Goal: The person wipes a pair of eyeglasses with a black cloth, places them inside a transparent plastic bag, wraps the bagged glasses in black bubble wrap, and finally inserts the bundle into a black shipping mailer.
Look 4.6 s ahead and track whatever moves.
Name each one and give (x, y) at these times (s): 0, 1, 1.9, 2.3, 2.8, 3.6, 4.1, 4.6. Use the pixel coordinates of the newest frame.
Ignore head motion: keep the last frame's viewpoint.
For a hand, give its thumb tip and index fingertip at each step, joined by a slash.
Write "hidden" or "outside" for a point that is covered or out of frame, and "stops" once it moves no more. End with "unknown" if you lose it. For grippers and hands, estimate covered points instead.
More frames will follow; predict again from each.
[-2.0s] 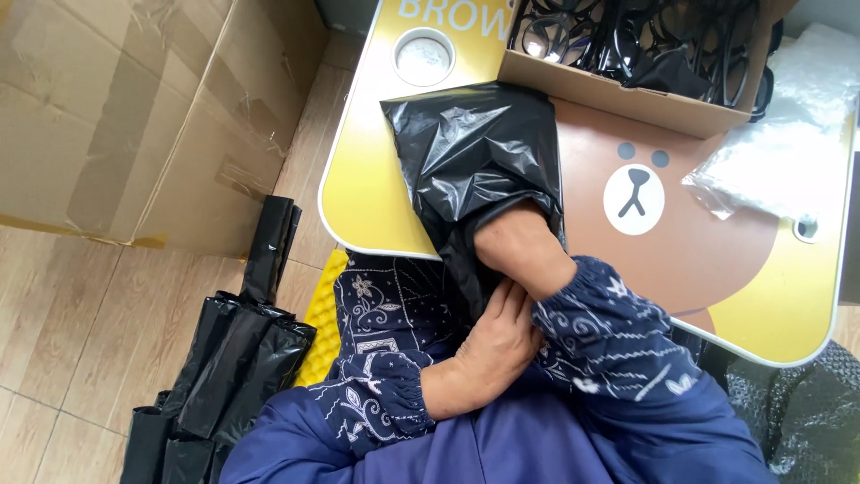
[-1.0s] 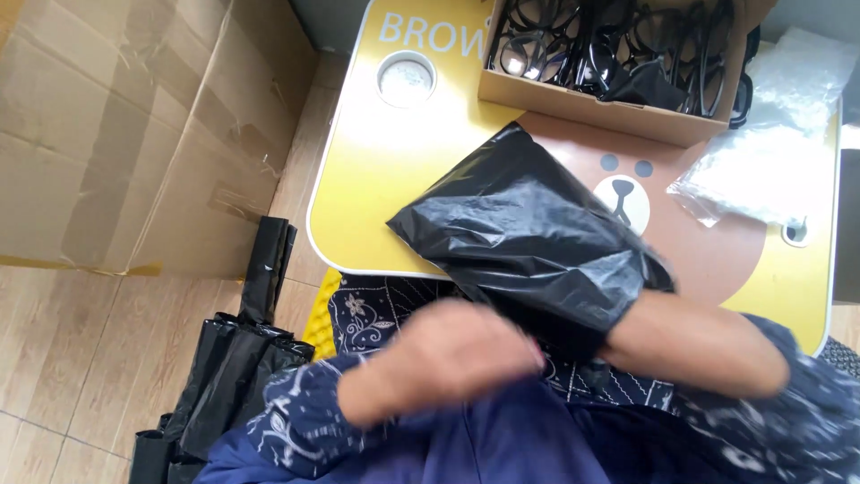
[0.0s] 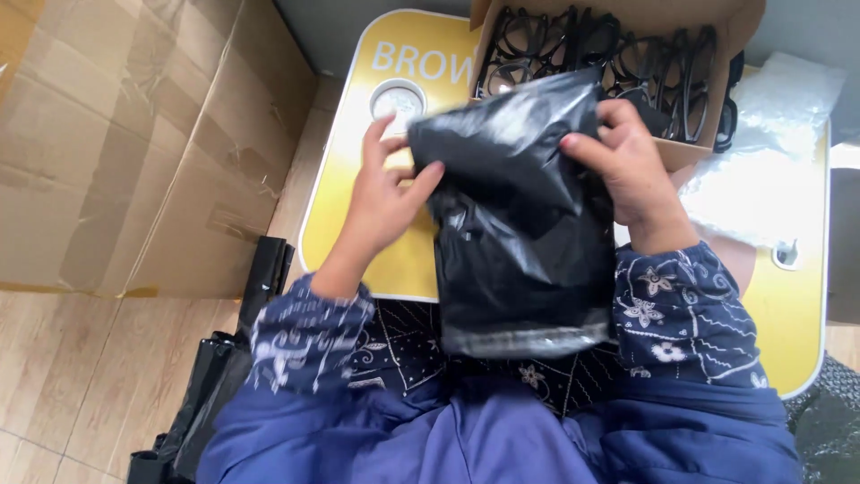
black plastic shipping mailer: (521, 215) (519, 193) (553, 168) (537, 215) (543, 173) (564, 154) (529, 184) (517, 184)
left hand: (439, 172)/(392, 120) (471, 137)/(456, 85) (468, 166)/(474, 106) (428, 98)/(451, 102) (463, 128)/(462, 97) (462, 137)/(464, 105) (461, 136)/(461, 119) (456, 130)/(456, 109)
right hand: (559, 145)/(583, 118) (586, 138)/(607, 96) (629, 119)/(644, 90) (588, 145)/(603, 114) (612, 124)/(630, 93) (652, 105)/(672, 76) (590, 132)/(608, 102) (574, 157)/(595, 98)

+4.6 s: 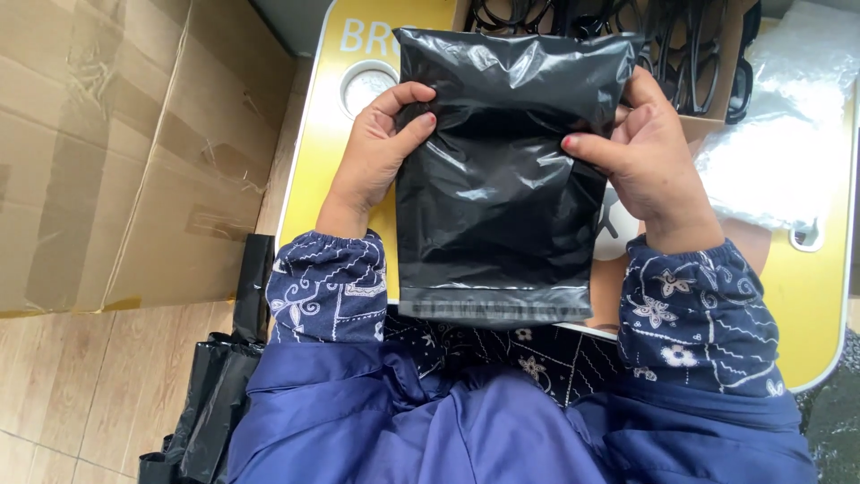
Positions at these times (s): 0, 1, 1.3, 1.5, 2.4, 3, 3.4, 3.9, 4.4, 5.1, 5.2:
black plastic shipping mailer: (503, 175) (504, 174) (501, 173) (505, 178) (505, 176) (505, 174) (505, 160) (501, 165) (499, 151) (490, 139) (493, 140)
left hand: (433, 117)/(432, 93) (429, 127)/(430, 96) (431, 123)/(399, 75) (436, 131)/(435, 83) (427, 124)/(438, 99) (423, 104)/(437, 94) (384, 84)/(419, 80) (405, 112)/(411, 57) (430, 140)/(425, 76) (429, 125)/(413, 71) (430, 124)/(412, 73)
right hand: (564, 143)/(586, 73) (573, 131)/(576, 96) (565, 143)/(573, 102) (569, 138)/(573, 107) (580, 132)/(574, 111) (586, 116)/(575, 112) (660, 90)/(596, 93) (590, 132)/(582, 76) (574, 133)/(615, 42) (562, 128)/(631, 34) (563, 121)/(627, 39)

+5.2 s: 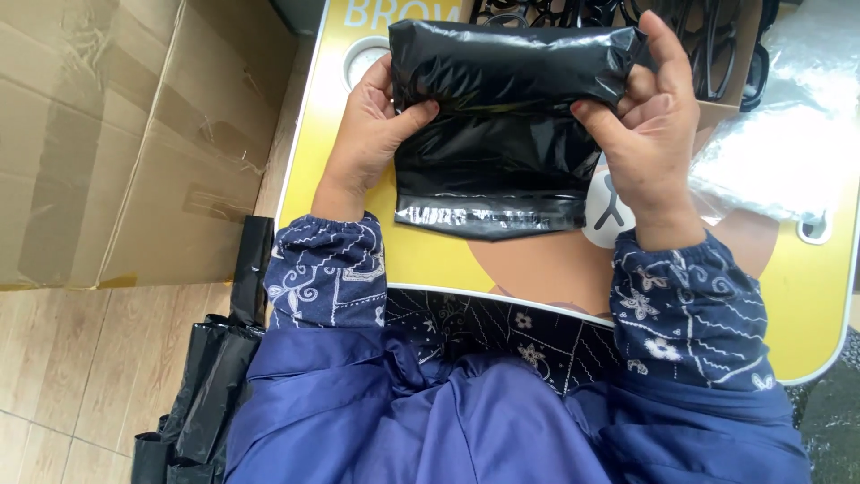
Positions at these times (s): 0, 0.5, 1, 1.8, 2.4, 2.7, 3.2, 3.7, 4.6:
black plastic shipping mailer: (503, 124) (478, 142) (463, 164) (458, 153) (466, 153) (464, 160) (467, 164) (476, 156) (472, 178)
left hand: (439, 105)/(421, 51) (407, 126)/(407, 90) (396, 131)/(399, 108) (396, 130)/(386, 98) (403, 137)/(389, 100) (406, 141)/(394, 104) (409, 144)/(401, 106) (408, 149)/(398, 103) (378, 118)/(388, 101)
right hand: (575, 106)/(646, 20) (550, 118)/(581, 58) (526, 149)/(559, 86) (557, 129)/(576, 81) (570, 107)/(575, 103) (568, 102)/(582, 96) (585, 95)/(591, 92) (554, 123)/(593, 65) (542, 141)/(567, 82)

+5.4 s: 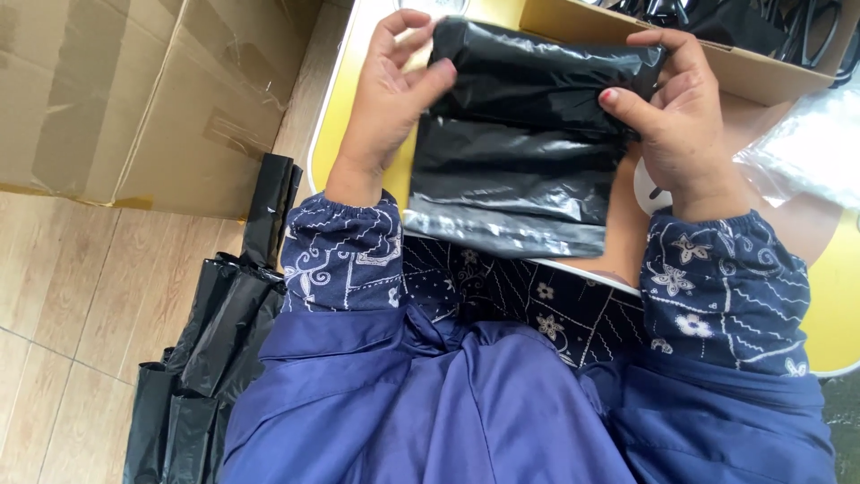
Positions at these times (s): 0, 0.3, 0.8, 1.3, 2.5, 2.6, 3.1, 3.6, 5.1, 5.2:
black plastic shipping mailer: (524, 132) (529, 130) (528, 134) (522, 126) (522, 112) (521, 109) (520, 105) stops
left hand: (450, 69)/(425, 23) (441, 55)/(434, 48) (451, 75)/(421, 18) (461, 88)/(431, 10) (457, 80)/(454, 46) (456, 80)/(454, 44) (450, 81)/(459, 54) (450, 75)/(451, 45) (448, 78)/(439, 30) (449, 81)/(438, 33)
right hand: (604, 96)/(638, 42) (612, 93)/(646, 40) (610, 94)/(642, 47) (598, 115)/(631, 46) (600, 103)/(607, 55) (603, 103)/(605, 57) (607, 97)/(608, 59) (615, 93)/(615, 71) (607, 107)/(610, 59) (603, 108)/(619, 48)

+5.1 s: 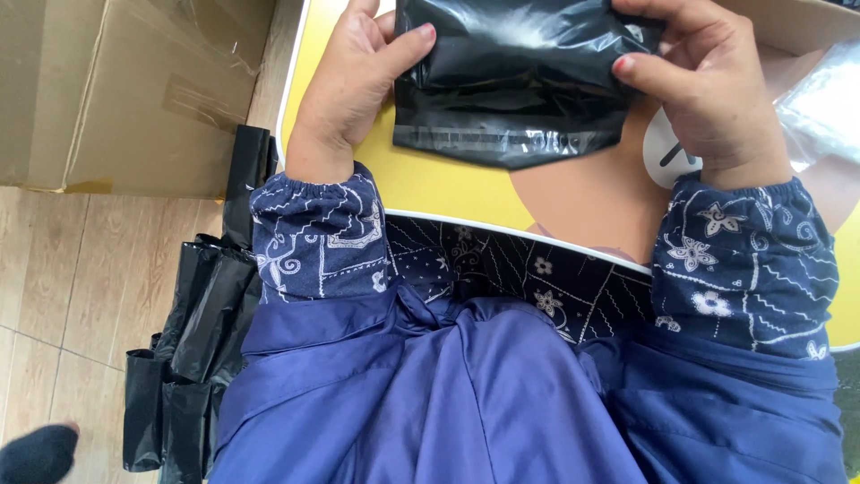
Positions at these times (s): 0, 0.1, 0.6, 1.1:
black plastic shipping mailer: (517, 60) (518, 56) (519, 43) (526, 54)
left hand: (432, 31)/outside (434, 34)/outside (433, 34)/outside (432, 59)/(430, 6)
right hand: (616, 61)/(622, 1) (612, 63)/outside (601, 70)/(627, 8) (607, 72)/(639, 39)

